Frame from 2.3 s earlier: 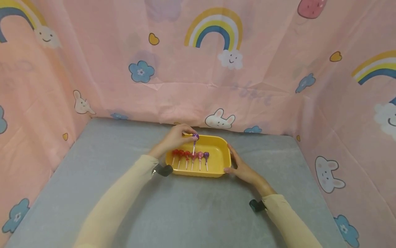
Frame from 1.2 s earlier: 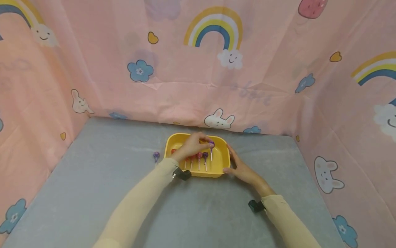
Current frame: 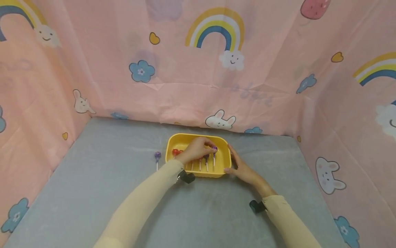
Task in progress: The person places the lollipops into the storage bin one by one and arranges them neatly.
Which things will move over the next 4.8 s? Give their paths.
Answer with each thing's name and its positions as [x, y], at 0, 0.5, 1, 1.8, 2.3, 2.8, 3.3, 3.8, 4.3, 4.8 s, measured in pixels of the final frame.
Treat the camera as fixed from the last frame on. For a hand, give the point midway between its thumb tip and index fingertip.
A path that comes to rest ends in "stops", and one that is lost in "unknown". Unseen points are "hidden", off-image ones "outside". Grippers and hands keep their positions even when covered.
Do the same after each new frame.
left hand: [222, 150] [223, 150] [222, 152] [221, 154] [221, 154] [220, 154] [220, 154] [220, 154] [221, 151] [215, 142]

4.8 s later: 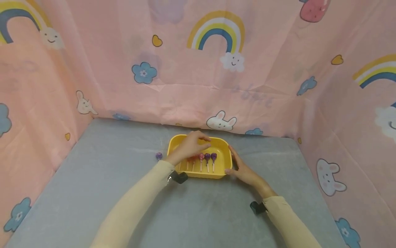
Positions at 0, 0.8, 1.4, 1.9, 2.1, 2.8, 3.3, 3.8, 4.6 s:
purple lollipop: [159, 157] [159, 157] [158, 159] [158, 158] [158, 157] [158, 157] [158, 154] [161, 147] [177, 141]
left hand: [216, 143] [173, 140] [168, 152] [167, 156] [167, 155] [167, 155] [166, 153] [169, 144] [186, 138]

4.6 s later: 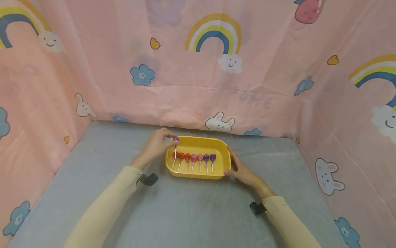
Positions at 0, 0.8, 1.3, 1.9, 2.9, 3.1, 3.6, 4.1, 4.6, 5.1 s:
purple lollipop: [176, 142] [184, 141] [191, 141] [199, 141] [211, 144] [213, 144] [216, 148] [220, 152] [220, 155] [220, 156]
left hand: [184, 139] [192, 139] [199, 139] [207, 139] [218, 142] [220, 143] [224, 146] [227, 150] [228, 152] [228, 153]

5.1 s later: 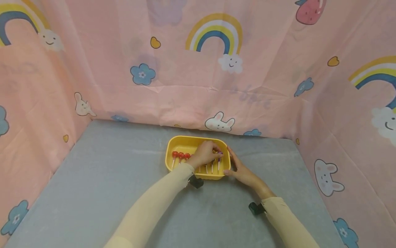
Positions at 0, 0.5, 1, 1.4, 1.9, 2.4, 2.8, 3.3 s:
left hand: [228, 153] [227, 155] [227, 156] [227, 156] [227, 155] [226, 155] [226, 153] [218, 143]

